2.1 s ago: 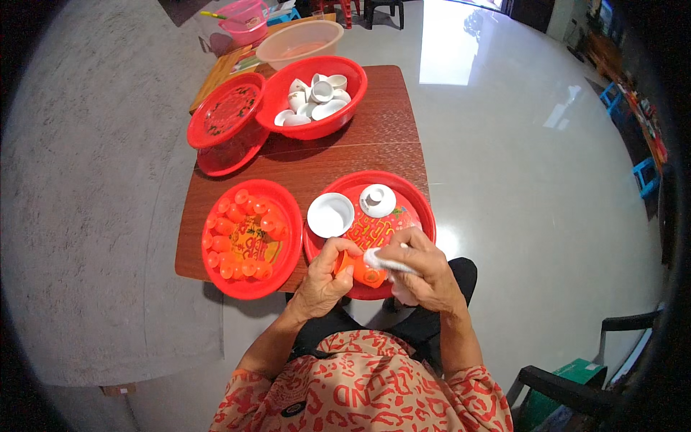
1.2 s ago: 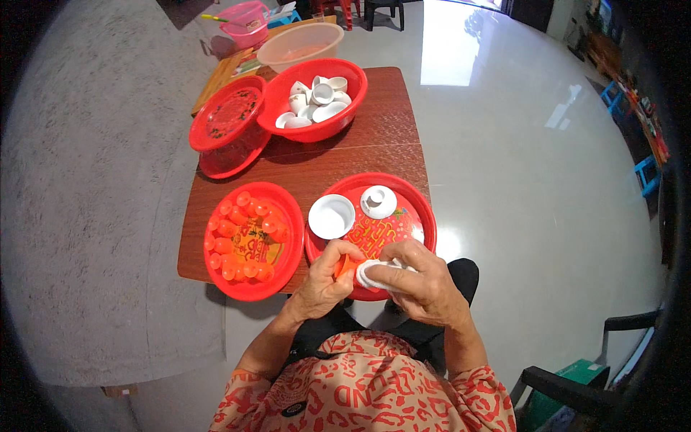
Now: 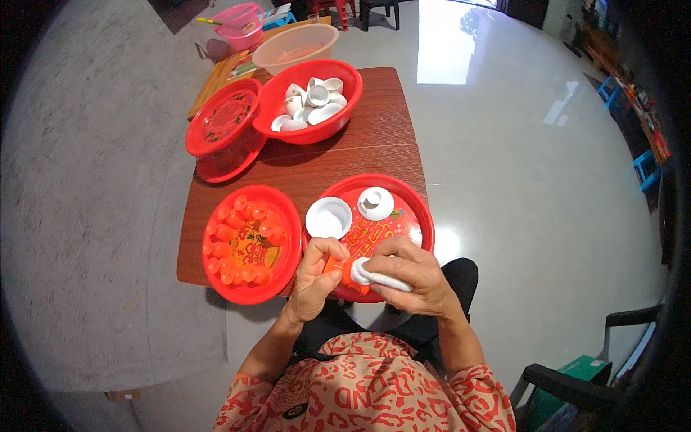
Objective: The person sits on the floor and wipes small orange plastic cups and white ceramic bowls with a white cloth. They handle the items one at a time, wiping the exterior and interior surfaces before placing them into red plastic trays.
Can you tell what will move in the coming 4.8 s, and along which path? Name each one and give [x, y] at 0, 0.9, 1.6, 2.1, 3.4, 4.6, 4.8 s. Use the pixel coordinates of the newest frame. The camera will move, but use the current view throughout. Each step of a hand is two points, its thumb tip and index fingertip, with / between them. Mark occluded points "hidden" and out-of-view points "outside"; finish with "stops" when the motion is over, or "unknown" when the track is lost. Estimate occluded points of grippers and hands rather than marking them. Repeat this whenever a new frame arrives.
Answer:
orange plastic stemmed cup: [344, 271] [359, 284] [348, 281] [350, 280] [357, 244] [355, 255] [353, 251]
white cloth: [376, 276] [376, 271] [379, 286] [375, 279] [358, 269] [379, 260] [369, 271]
left hand: [341, 274]/[340, 258] [345, 270]/[341, 269] [332, 254]/[338, 262] [333, 252]/[342, 260] [337, 250]/[344, 230] [354, 272]/[354, 255] [354, 275]/[354, 261]
right hand: [380, 287]/[369, 266] [378, 282]/[363, 261] [378, 286]/[363, 260] [381, 276]/[359, 250] [360, 279]/[357, 265] [384, 272]/[376, 247] [378, 283]/[370, 262]

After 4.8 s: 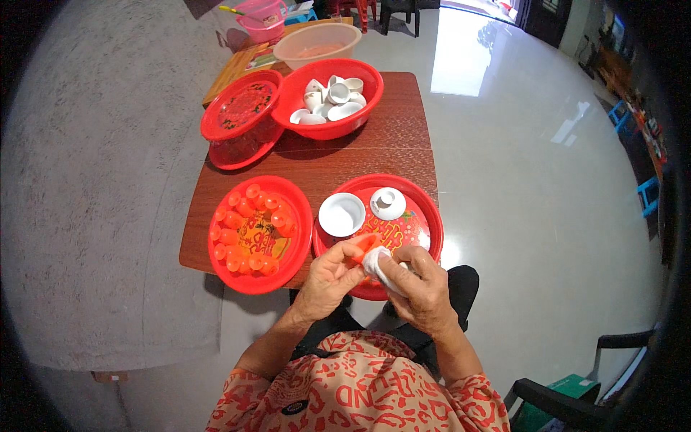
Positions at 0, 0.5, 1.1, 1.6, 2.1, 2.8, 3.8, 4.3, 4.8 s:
orange plastic stemmed cup: [365, 246] [379, 260] [374, 275] [373, 278] [375, 271] [367, 262] [369, 262] [369, 275] [368, 274]
white cloth: [380, 267] [422, 241] [401, 281] [402, 275] [404, 268] [390, 269] [398, 273] [390, 263] [387, 271]
left hand: [365, 270]/[365, 256] [380, 271]/[376, 265] [365, 284]/[363, 273] [368, 285]/[368, 271] [364, 276]/[367, 264] [355, 265]/[361, 247] [355, 266]/[362, 250] [358, 278]/[365, 267] [363, 281]/[371, 266]
right hand: [388, 280]/[383, 258] [428, 247]/[418, 235] [399, 263]/[393, 253] [393, 278]/[388, 262] [395, 262]/[392, 244] [392, 277]/[384, 269] [392, 264]/[388, 251] [390, 265]/[382, 255] [390, 278]/[383, 267]

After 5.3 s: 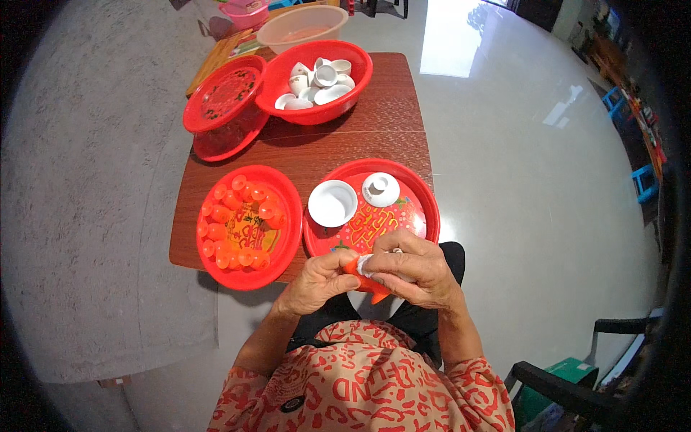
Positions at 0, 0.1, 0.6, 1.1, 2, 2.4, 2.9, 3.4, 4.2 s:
orange plastic stemmed cup: [367, 282] [367, 278] [358, 249] [354, 227] [359, 234] [355, 236] [356, 237] [356, 238] [368, 247]
white cloth: [370, 265] [382, 261] [388, 270] [396, 267] [402, 257] [397, 263] [396, 274] [392, 264] [409, 263]
left hand: [357, 283]/[367, 265] [355, 284]/[366, 266] [344, 255]/[350, 240] [342, 241]/[346, 228] [349, 247]/[352, 233] [347, 247]/[351, 235] [345, 249]/[349, 235] [348, 251]/[351, 237] [369, 269]/[366, 253]
right hand: [380, 273]/[372, 261] [382, 268]/[375, 255] [384, 255]/[378, 237] [393, 253]/[392, 240] [392, 259]/[398, 240] [388, 265]/[390, 249] [388, 270]/[387, 256] [390, 271]/[392, 257] [398, 266]/[399, 250]

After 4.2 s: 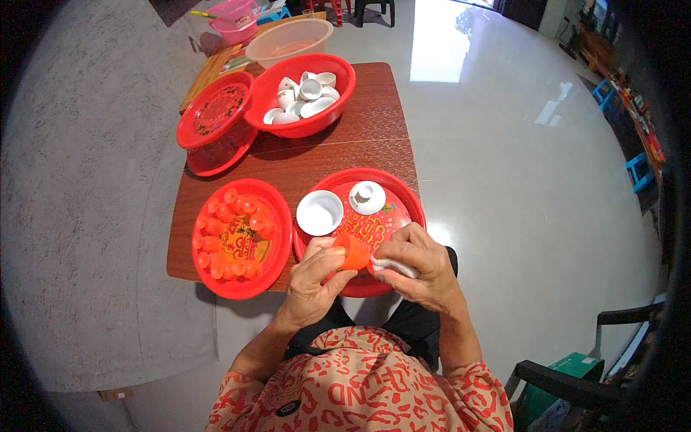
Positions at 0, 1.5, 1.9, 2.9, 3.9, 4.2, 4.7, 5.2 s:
orange plastic stemmed cup: [353, 253] [357, 267] [354, 242] [351, 241] [355, 235] [355, 242] [356, 246] [366, 266]
white cloth: [392, 266] [402, 286] [391, 291] [390, 254] [376, 262] [376, 256] [383, 257] [388, 258]
left hand: [355, 274]/[351, 259] [350, 286]/[353, 266] [352, 261]/[350, 246] [358, 253]/[352, 257] [346, 244]/[352, 239] [357, 257]/[359, 247] [358, 264]/[358, 249] [359, 280]/[365, 262]
right hand: [382, 269]/[382, 254] [386, 262]/[373, 263] [387, 259]/[370, 262] [376, 257]/[374, 248] [369, 261]/[377, 249] [367, 257]/[376, 244] [379, 263]/[381, 242] [392, 268]/[378, 247]

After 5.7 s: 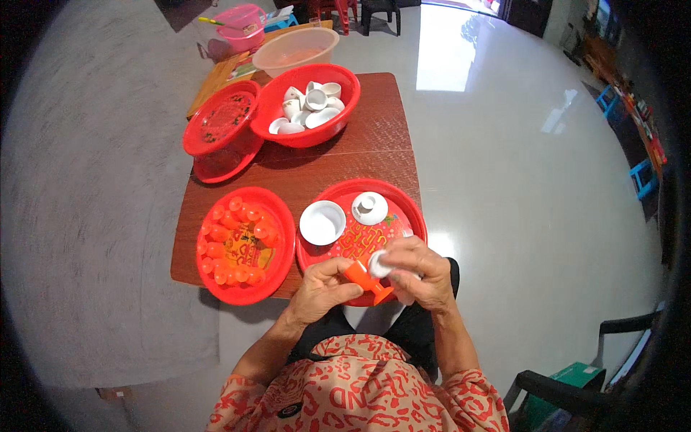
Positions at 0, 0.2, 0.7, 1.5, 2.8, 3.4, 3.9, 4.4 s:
orange plastic stemmed cup: [365, 280] [361, 272] [357, 272] [352, 271] [350, 281] [345, 260] [346, 258] [351, 254]
white cloth: [381, 266] [381, 267] [375, 272] [371, 270] [362, 258] [378, 265] [371, 258] [374, 239]
left hand: [358, 289]/[364, 273] [365, 285]/[368, 268] [361, 288]/[364, 271] [359, 285]/[361, 271] [332, 286]/[339, 263] [326, 266]/[345, 241] [333, 252]/[351, 236] [334, 244]/[355, 228]
right hand: [392, 276]/[383, 259] [386, 276]/[375, 262] [381, 285]/[369, 272] [377, 283]/[369, 270] [373, 261]/[362, 243] [379, 277]/[374, 259] [363, 275]/[367, 263] [356, 264]/[361, 240]

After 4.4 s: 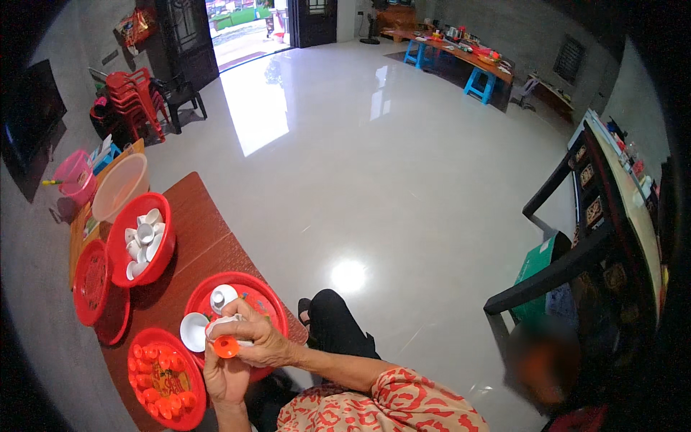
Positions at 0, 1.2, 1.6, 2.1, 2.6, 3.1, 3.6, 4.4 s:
orange plastic stemmed cup: [226, 345] [215, 324] [214, 324] [232, 339] [235, 344] [238, 337] [225, 346] [223, 342]
white cloth: [223, 326] [235, 337] [229, 335] [254, 342] [260, 339] [260, 335] [247, 338] [244, 336]
left hand: [208, 345]/[216, 324] [212, 339]/[212, 328] [213, 339]/[214, 328] [217, 343]/[220, 329] [218, 346]/[224, 334] [228, 345]/[221, 327] [235, 349]/[219, 337] [234, 347]/[222, 338]
right hand: [226, 351]/[214, 333] [243, 346]/[222, 330] [239, 346]/[219, 333] [244, 345]/[231, 328] [251, 336]/[240, 323] [246, 325]/[236, 317] [237, 332]/[228, 320] [252, 343]/[240, 334]

